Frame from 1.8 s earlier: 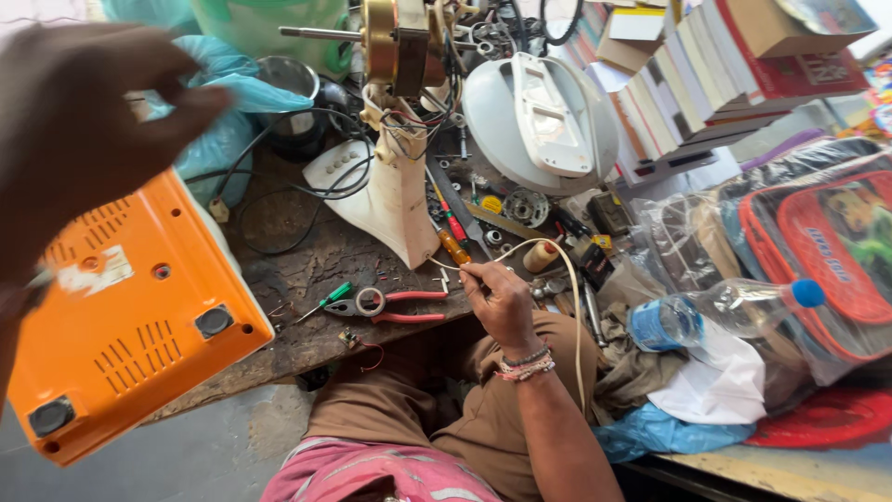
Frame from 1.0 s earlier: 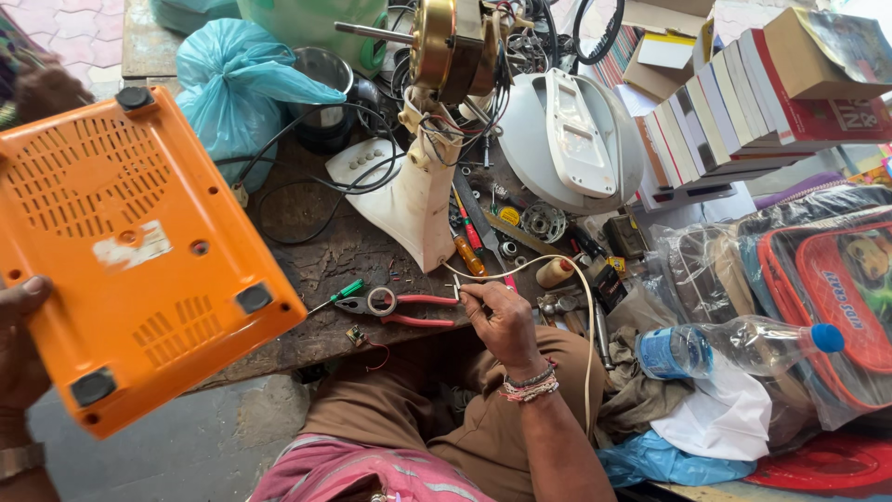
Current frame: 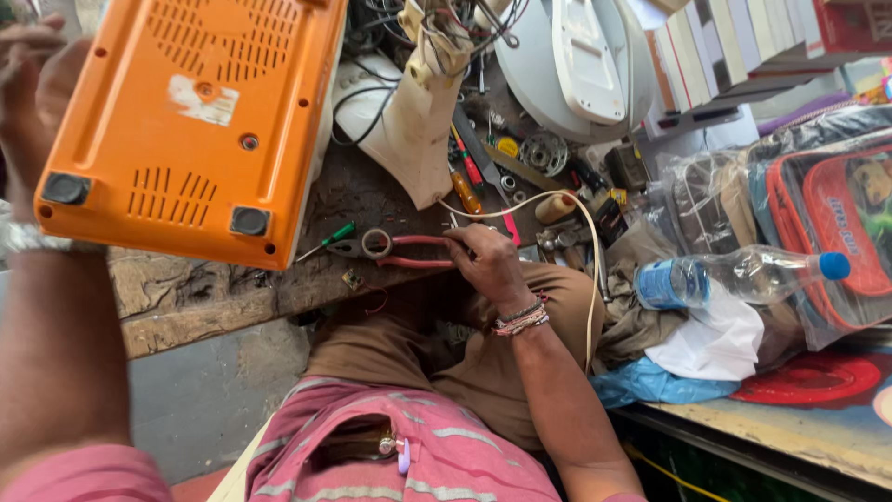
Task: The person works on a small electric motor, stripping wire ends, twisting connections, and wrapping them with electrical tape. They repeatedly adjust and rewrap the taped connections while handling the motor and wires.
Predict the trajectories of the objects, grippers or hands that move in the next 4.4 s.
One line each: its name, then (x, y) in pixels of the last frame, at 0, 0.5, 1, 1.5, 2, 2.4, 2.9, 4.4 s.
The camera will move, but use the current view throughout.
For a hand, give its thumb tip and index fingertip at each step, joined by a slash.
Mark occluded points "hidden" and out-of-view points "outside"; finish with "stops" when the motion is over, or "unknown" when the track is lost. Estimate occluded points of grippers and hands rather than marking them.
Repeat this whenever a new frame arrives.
orange plastic appliance base: (195, 112) (180, 102) stops
roll of black electrical tape: (375, 243) (372, 246) (396, 212) (385, 204) (374, 213) hidden hidden (369, 229)
bunch of thin motor wires: (446, 45) (446, 45) (446, 45) (446, 45) (446, 45) (446, 45) (446, 45) (420, 35)
left hand: (53, 95)/(50, 49) (378, 277)/(375, 252) (400, 245)/(399, 229) (406, 227)/(388, 221) (399, 223)/(386, 196) (431, 230)/(426, 223) (455, 269)/(452, 250) (392, 35)/(408, 20)
right hand: (447, 243)/(450, 234) (436, 249)/(438, 243) (421, 235)/(418, 207) (440, 225)/(440, 223) (467, 223)/(455, 226) (448, 242)/(443, 231) (454, 269)/(451, 255) (438, 64)/outside

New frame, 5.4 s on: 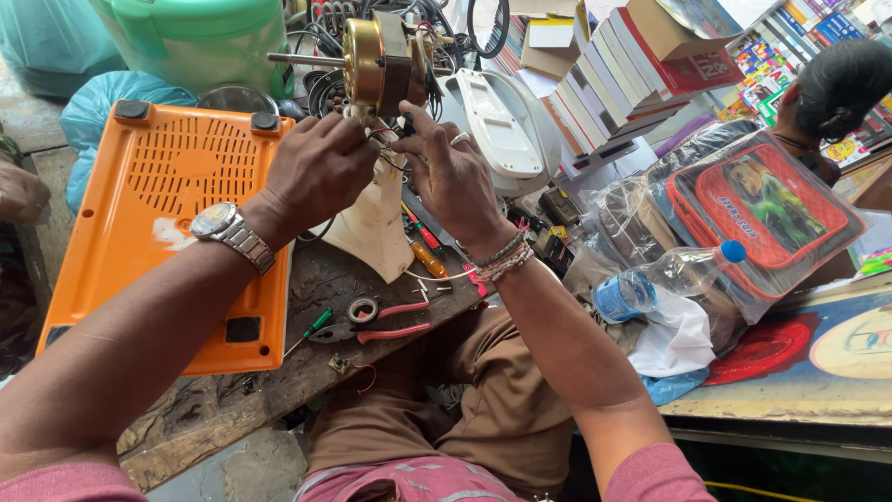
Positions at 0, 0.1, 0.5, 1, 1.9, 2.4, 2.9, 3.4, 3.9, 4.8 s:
strip of black electrical tape: hidden hidden hidden hidden (417, 75) (380, 104) (358, 114) (374, 115) (367, 145) (375, 132)
left hand: (370, 161)/(364, 158) (373, 160)/(370, 154) (380, 159)/(372, 161) (382, 166)/(375, 161) (373, 148)/(379, 142) (375, 143)/(384, 135) (373, 140)/(379, 137) (369, 141)/(380, 138) (371, 141)/(381, 145) (370, 151)/(382, 138)
right hand: (406, 159)/(408, 102) (405, 156)/(406, 100) (411, 144)/(404, 89) (402, 135)/(408, 95) (393, 149)/(419, 68) (402, 181)/(382, 112) (372, 170)/(353, 130) (379, 145)/(366, 103) (386, 189)/(360, 150) (390, 143)/(365, 111)

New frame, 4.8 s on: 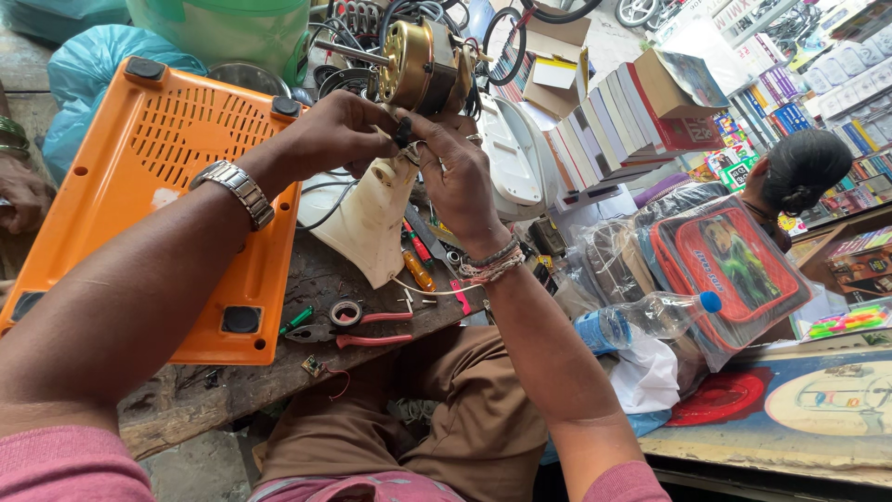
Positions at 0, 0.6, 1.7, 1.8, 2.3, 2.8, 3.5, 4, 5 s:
left hand: (392, 150)/(403, 139) (399, 151)/(399, 148) (405, 150)/(408, 146) (409, 149)/(411, 145) (408, 150)/(409, 141) (405, 158)/(409, 137) (411, 158)/(415, 144) (410, 147)/(413, 149) (406, 147)/(408, 149)
right hand: (418, 147)/(403, 111) (411, 150)/(418, 92) (422, 146)/(422, 128) (427, 136)/(434, 126) (422, 160)/(419, 148) (429, 160)/(431, 151) (437, 163)/(436, 149) (438, 154)/(447, 146) (433, 157)/(439, 154)

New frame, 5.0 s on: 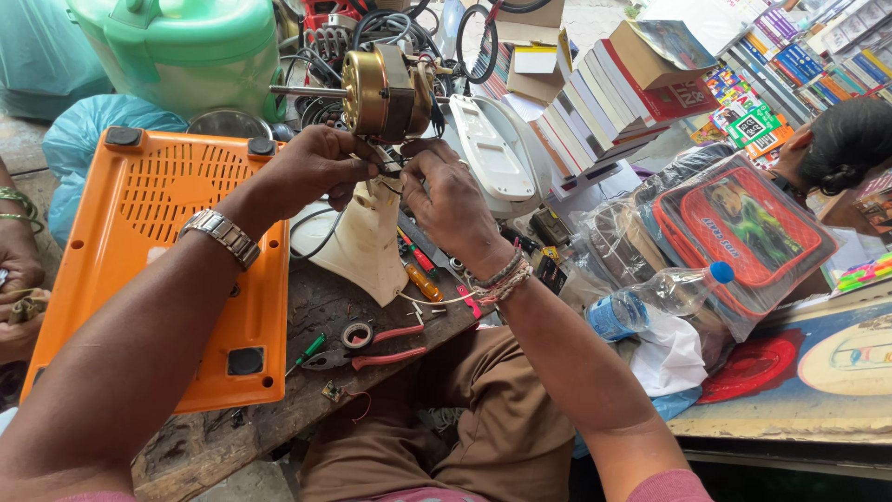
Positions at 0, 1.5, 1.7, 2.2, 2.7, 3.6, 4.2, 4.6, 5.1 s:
left hand: (376, 171)/(379, 172) (376, 170)/(381, 171) (374, 165)/(380, 174) (369, 167)/(380, 159) (376, 166)/(379, 166) (374, 158)/(382, 163) (370, 148)/(377, 157) (371, 148)/(376, 159) (375, 154)/(381, 163)
right hand: (402, 177)/(408, 172) (397, 148)/(387, 153) (390, 164)/(388, 152) (389, 180)/(385, 163) (401, 173)/(406, 159) (397, 181)/(400, 168) (404, 202)/(392, 179) (389, 177)/(392, 170) (395, 159)/(394, 163)

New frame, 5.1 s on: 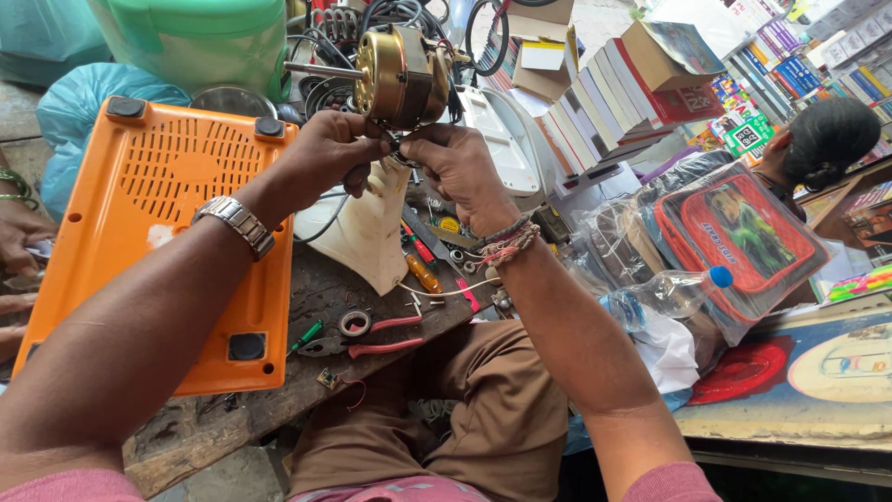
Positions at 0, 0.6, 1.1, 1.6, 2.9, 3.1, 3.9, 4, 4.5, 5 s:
strip of black electrical tape: (393, 142) (391, 153) (388, 154) hidden (389, 151) (391, 155) (398, 167) (399, 168) (400, 164) (406, 173)
left hand: (389, 143)/(394, 152) (386, 172)/(388, 154) (381, 168)/(387, 158) (385, 165)/(391, 164) (374, 148)/(376, 155) (374, 145)/(374, 151) (391, 167)/(393, 157) stops
right hand: (408, 148)/(406, 153) (403, 148)/(402, 156) (398, 167)/(400, 160) (405, 168)/(407, 162) (399, 158)/(393, 151) (397, 157)/(396, 155) (411, 167)/(414, 183) (411, 179)/(413, 193) (398, 191)/(416, 173) (417, 197)/(418, 196)

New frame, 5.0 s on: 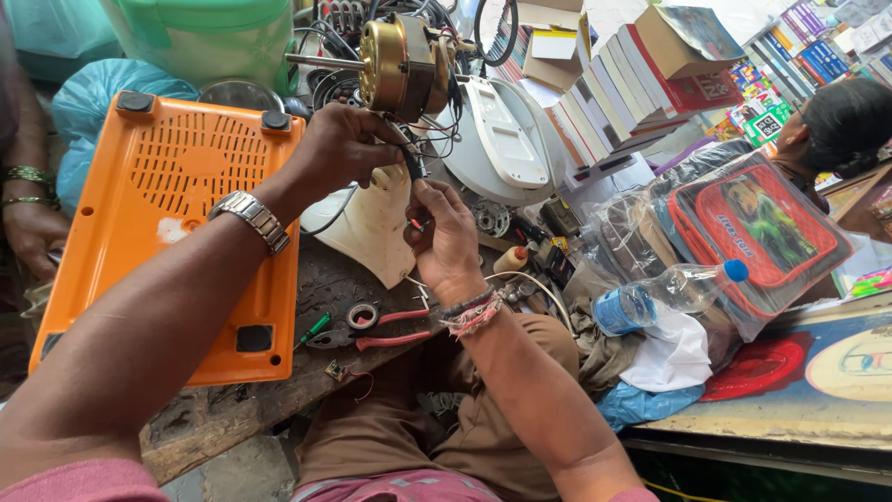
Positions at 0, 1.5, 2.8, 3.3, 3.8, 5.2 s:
strip of black electrical tape: (413, 163) hidden hidden hidden (402, 133) hidden
right hand: (423, 187)/(425, 187) (411, 154)/(408, 143) (417, 154)/(406, 142) (406, 153)/(422, 143) (420, 133)/(432, 122) (414, 161)/(409, 137)

